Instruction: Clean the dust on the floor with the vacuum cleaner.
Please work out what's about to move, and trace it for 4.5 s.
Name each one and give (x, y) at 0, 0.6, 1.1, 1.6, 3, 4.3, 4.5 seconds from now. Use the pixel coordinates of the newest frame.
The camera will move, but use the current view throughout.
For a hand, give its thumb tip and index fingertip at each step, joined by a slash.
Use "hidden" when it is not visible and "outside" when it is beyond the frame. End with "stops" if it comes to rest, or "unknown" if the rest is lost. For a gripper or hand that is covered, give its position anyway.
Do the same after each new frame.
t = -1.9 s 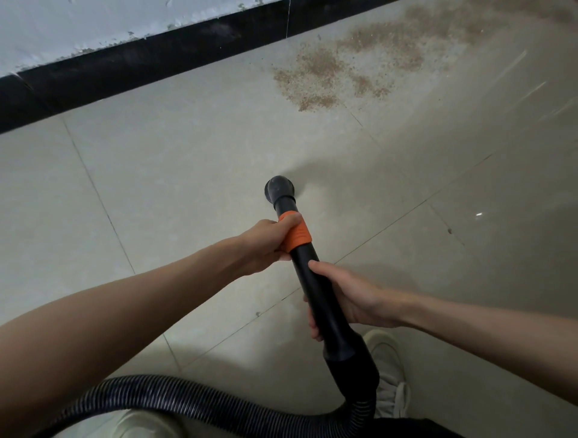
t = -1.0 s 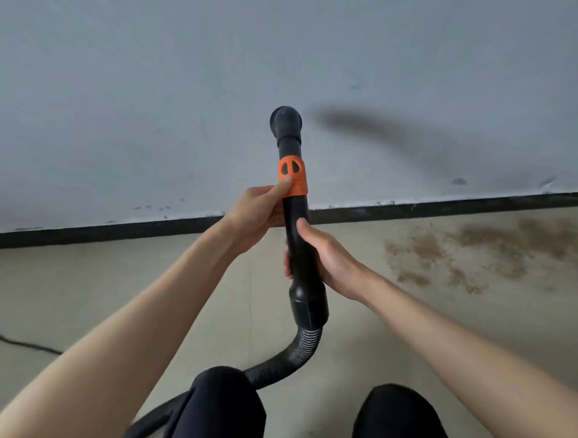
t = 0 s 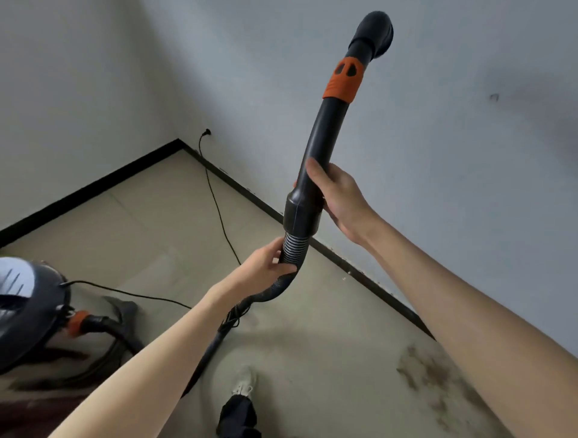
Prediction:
black vacuum hose with orange-collared handle and nozzle: (327, 125) outside hidden hidden (547, 431) (413, 405) (405, 403)
left hand: (291, 267)/(297, 240) (268, 277)/(263, 243) (319, 123)/(312, 73) (504, 113)/(517, 103) outside (412, 374)/(409, 380) (403, 373)/(402, 380)
right hand: (304, 161)/(300, 171) (256, 138)/(261, 137) unknown

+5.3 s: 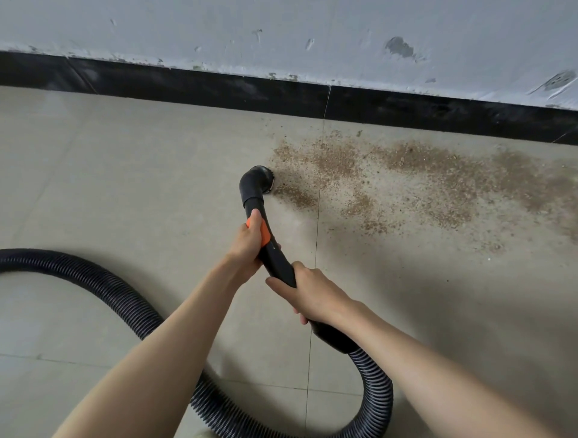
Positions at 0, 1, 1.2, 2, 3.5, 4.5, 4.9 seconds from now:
black vacuum hose with orange-collared handle and nozzle: (274, 256) (260, 169) (276, 173) (408, 188) (242, 166) (275, 169) (353, 184)
left hand: (258, 211)/(267, 228) (244, 135)/(252, 153) (260, 139)/(267, 156) (408, 155)/(406, 175) (219, 139)/(231, 152) (255, 139)/(267, 155) (340, 148)/(341, 167)
right hand: (266, 278)/(288, 284) (264, 184)/(290, 200) (277, 188)/(303, 206) (402, 198)/(413, 232) (240, 177)/(268, 194) (270, 178)/(297, 197) (348, 193)/(366, 221)

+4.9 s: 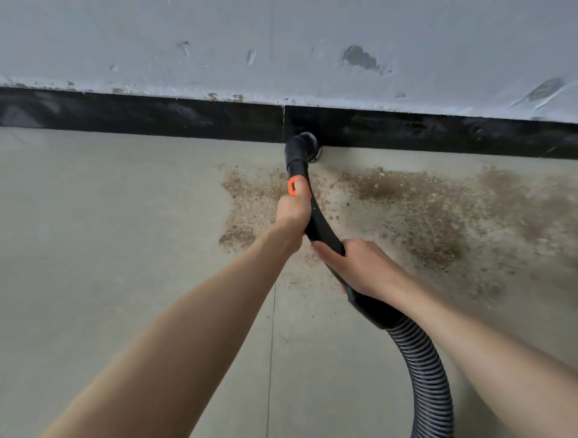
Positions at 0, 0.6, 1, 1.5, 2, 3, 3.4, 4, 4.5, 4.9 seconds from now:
black vacuum hose with orange-collared handle and nozzle: (317, 225) (413, 230) (353, 226) (185, 246) (154, 236) (224, 248) (279, 250) (351, 243) (430, 252) (434, 236)
left hand: (299, 180)/(304, 201) (406, 181)/(405, 209) (339, 175)/(344, 201) (163, 203)/(181, 217) (123, 194)/(148, 207) (210, 204)/(221, 222) (266, 207)/(271, 223) (337, 196)/(342, 215) (415, 198)/(418, 222) (426, 185)/(425, 207)
right hand: (310, 241)/(336, 275) (407, 244)/(424, 280) (350, 243)/(370, 277) (174, 267)/(217, 292) (156, 260)/(195, 269) (231, 280)/(262, 298) (287, 282)/(315, 305) (361, 273)/(383, 298) (441, 277)/(461, 313) (440, 258)/(458, 294)

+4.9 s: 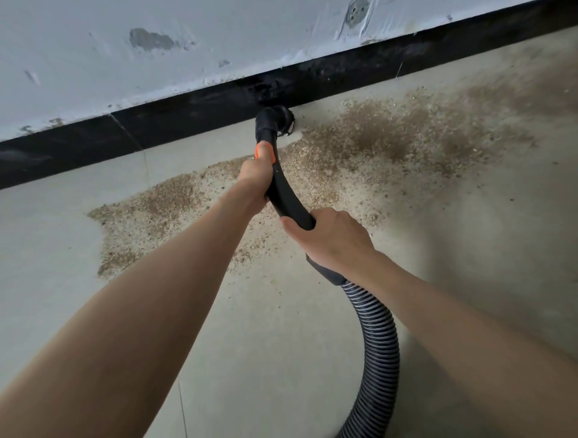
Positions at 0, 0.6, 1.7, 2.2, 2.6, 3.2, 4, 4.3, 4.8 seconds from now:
black vacuum hose with orange-collared handle and nozzle: (283, 194) (142, 234) (73, 324) (129, 304) (170, 275) (238, 248) (291, 223) (227, 234) (81, 307)
left hand: (268, 147)/(277, 168) (122, 192)/(138, 207) (52, 275)/(75, 288) (105, 256)/(127, 266) (144, 228)/(165, 242) (216, 198)/(231, 219) (275, 170)/(286, 191) (209, 184)/(222, 201) (57, 263)/(80, 275)
right hand: (282, 215)/(309, 241) (141, 260)/(178, 276) (70, 364)/(123, 366) (129, 343)/(175, 350) (174, 310)/(214, 321) (244, 281)/(272, 299) (291, 250)/(315, 277) (226, 263)/(256, 286) (80, 349)/(130, 353)

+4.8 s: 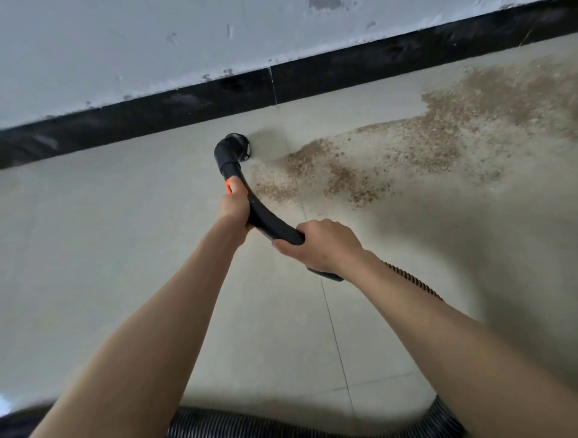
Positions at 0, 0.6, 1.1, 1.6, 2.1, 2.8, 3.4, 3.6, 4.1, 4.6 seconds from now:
black vacuum hose with orange-collared handle and nozzle: (260, 215) (258, 265) (289, 253) (278, 241) (302, 218) (325, 217) (335, 211) (341, 207) (360, 200) (358, 221)
left hand: (237, 181)/(248, 195) (225, 228)/(242, 240) (260, 214)/(276, 227) (244, 208)/(260, 216) (278, 185)/(286, 197) (302, 182)/(310, 200) (315, 177)/(319, 191) (321, 174)/(326, 190) (344, 167)/(345, 185) (333, 188)/(340, 201)
right hand: (272, 240)/(303, 251) (274, 293)/(308, 296) (301, 284)/(337, 293) (295, 264)/(331, 270) (323, 241)/(359, 255) (352, 242)/(381, 245) (359, 233)/(384, 241) (363, 228)/(392, 241) (381, 221)/(408, 237) (383, 244)/(413, 265)

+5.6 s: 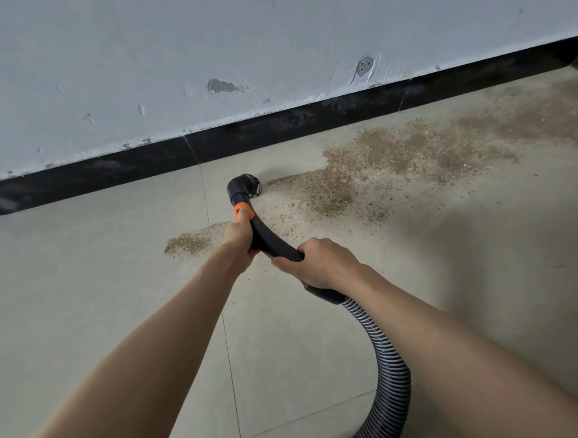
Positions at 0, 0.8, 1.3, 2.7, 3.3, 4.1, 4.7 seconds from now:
black vacuum hose with orange-collared handle and nozzle: (265, 238) (318, 227) (330, 215) (285, 261) (326, 244) (345, 233) (246, 246)
left hand: (248, 208)/(255, 223) (301, 196)/(306, 213) (322, 184)/(323, 201) (266, 226)/(273, 241) (309, 207)/(313, 225) (330, 198)/(336, 215) (234, 217)/(241, 231)
right hand: (271, 256)/(301, 268) (327, 247)/(352, 261) (337, 234)/(359, 252) (292, 283)/(324, 298) (334, 263)/(358, 282) (349, 251)/(371, 274) (253, 267)/(283, 283)

